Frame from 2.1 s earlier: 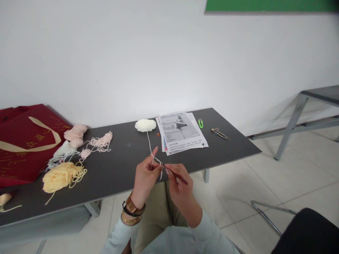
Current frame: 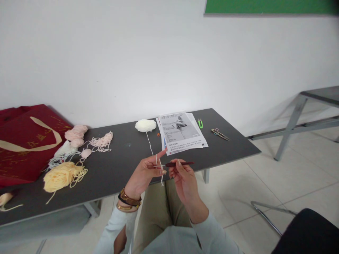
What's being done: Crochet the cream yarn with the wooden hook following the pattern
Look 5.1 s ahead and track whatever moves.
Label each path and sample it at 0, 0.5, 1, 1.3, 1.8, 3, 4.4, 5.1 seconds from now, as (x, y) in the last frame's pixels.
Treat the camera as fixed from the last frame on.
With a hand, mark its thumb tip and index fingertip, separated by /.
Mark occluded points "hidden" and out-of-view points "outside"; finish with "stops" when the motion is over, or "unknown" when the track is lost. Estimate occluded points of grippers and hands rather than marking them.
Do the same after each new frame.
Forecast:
dark wooden crochet hook: (176, 164) (176, 164) (179, 166) (176, 182) (181, 168) (176, 164) (177, 181) (179, 185)
left hand: (166, 171)/(166, 152) (166, 172)/(166, 152) (166, 167)/(161, 149) (164, 168)/(165, 151) (159, 172)/(166, 151) (168, 171)/(168, 152) (163, 170)/(166, 151) (163, 169)/(162, 145)
right hand: (178, 161)/(174, 162) (178, 161)/(174, 161) (176, 165)/(172, 163) (172, 178)/(165, 172) (182, 168)/(178, 166) (180, 161)/(175, 161) (172, 178)/(167, 172) (175, 181)/(170, 175)

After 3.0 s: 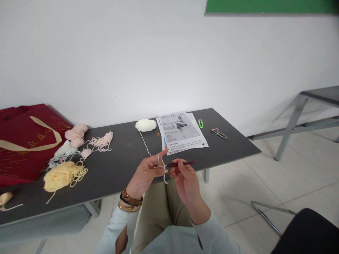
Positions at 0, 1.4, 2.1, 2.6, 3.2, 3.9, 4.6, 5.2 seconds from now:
dark wooden crochet hook: (176, 164) (177, 181) (179, 185) (184, 171) (184, 168) (180, 163) (178, 164) (178, 164)
cream yarn strand with stitches: (164, 169) (161, 168) (162, 167) (159, 170) (155, 173) (166, 170) stops
left hand: (168, 171)/(168, 152) (163, 170)/(166, 151) (163, 169)/(162, 145) (159, 173)/(166, 149) (154, 176)/(167, 154) (169, 174)/(168, 152) (170, 173)/(168, 150) (169, 168)/(170, 160)
right hand: (180, 161)/(175, 161) (172, 178)/(167, 172) (175, 181)/(170, 175) (185, 171)/(181, 168) (188, 166)/(184, 167) (183, 161)/(179, 160) (180, 161)/(176, 160) (179, 162)/(176, 162)

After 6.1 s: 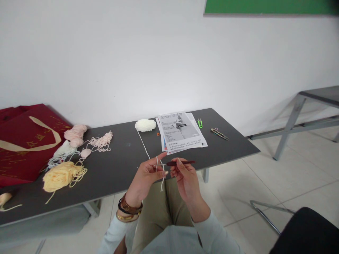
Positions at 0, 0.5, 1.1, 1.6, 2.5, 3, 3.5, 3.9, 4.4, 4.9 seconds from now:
dark wooden crochet hook: (177, 163) (171, 180) (182, 167) (181, 166) (182, 167) (181, 166) (178, 162) stops
cream yarn strand with stitches: (163, 169) (161, 165) (158, 170) (155, 171) (153, 174) (155, 173) (164, 169) (164, 169) (163, 169) (164, 166)
left hand: (169, 172)/(167, 153) (165, 169)/(160, 149) (159, 173)/(168, 153) (156, 174)/(168, 154) (152, 177)/(168, 157) (156, 175)/(166, 158) (168, 172)/(168, 155) (169, 174)/(169, 154) (168, 174)/(167, 150) (168, 167)/(167, 156)
right hand: (178, 161)/(174, 160) (170, 180)/(164, 171) (183, 166)/(180, 164) (185, 164)/(182, 163) (186, 167)/(182, 167) (187, 162)/(183, 164) (179, 159)/(175, 159) stops

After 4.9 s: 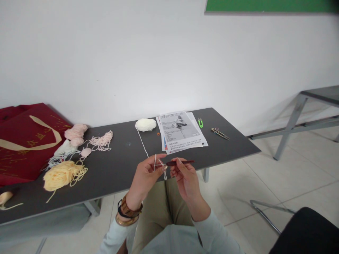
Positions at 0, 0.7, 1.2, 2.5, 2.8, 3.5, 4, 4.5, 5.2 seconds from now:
dark wooden crochet hook: (177, 163) (171, 179) (181, 169) (178, 163) (176, 164) (177, 164) (177, 172) (180, 170) (180, 167)
cream yarn strand with stitches: (164, 166) (160, 165) (158, 169) (163, 169) (161, 168) (162, 169) (161, 166) (156, 170) (152, 172)
left hand: (168, 167)/(166, 155) (164, 168)/(162, 151) (160, 173)/(166, 154) (167, 174)/(167, 157) (166, 172)/(164, 150) (167, 173)/(165, 151) (165, 169)/(157, 149) (157, 175)/(166, 155) (153, 174)/(165, 156)
right hand: (178, 160)/(174, 160) (169, 181)/(163, 172) (180, 169)/(177, 167) (180, 161)/(177, 160) (179, 161)/(175, 162) (179, 160)/(175, 161) (173, 172)/(169, 167) (176, 171)/(173, 168) (183, 166)/(179, 166)

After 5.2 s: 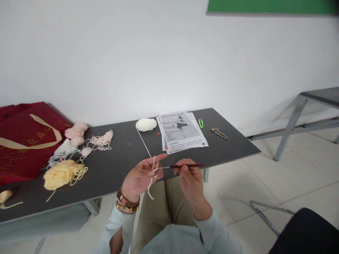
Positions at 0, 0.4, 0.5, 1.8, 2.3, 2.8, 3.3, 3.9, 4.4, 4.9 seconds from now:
dark wooden crochet hook: (181, 167) (178, 165) (177, 165) (176, 163) (178, 162) (179, 173) (180, 180) (183, 172) (185, 169) (182, 166)
cream yarn strand with stitches: (154, 171) (156, 172) (159, 170) (162, 169) (161, 166) (159, 168) (162, 165) (159, 169) (154, 172) (153, 172)
left hand: (154, 174)/(166, 156) (156, 174)/(164, 157) (161, 173)/(164, 157) (167, 173)/(164, 148) (165, 169)/(160, 146) (161, 171)/(166, 150) (163, 169)/(161, 145) (159, 173)/(164, 147) (153, 175)/(165, 150) (154, 174)/(165, 153)
right hand: (184, 165)/(181, 165) (184, 162)/(180, 163) (181, 161)/(178, 162) (177, 160)/(174, 161) (177, 160)/(174, 160) (175, 172)/(172, 169) (175, 177)/(172, 172) (181, 172)/(178, 169) (187, 168)/(182, 167) (188, 163)/(184, 164)

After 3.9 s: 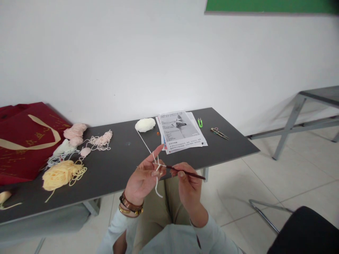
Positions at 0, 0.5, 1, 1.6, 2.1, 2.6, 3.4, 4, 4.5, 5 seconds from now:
dark wooden crochet hook: (182, 171) (184, 168) (181, 165) (177, 163) (177, 163) (181, 167) (184, 169) (180, 165) (178, 163) (178, 163)
left hand: (158, 173)/(163, 147) (152, 175)/(164, 150) (153, 174)/(164, 152) (165, 173)/(163, 148) (166, 176)/(165, 149) (165, 171)/(158, 146) (153, 175)/(165, 152) (157, 170)/(163, 151) (166, 174)/(163, 147) (166, 178)/(166, 150)
right hand: (180, 172)/(177, 169) (186, 168)/(181, 167) (187, 163)/(183, 164) (180, 160)/(176, 161) (179, 160)/(176, 160) (177, 167)/(173, 163) (184, 169)/(180, 167) (185, 162)/(182, 162) (180, 161)/(176, 161) (180, 161)/(176, 161)

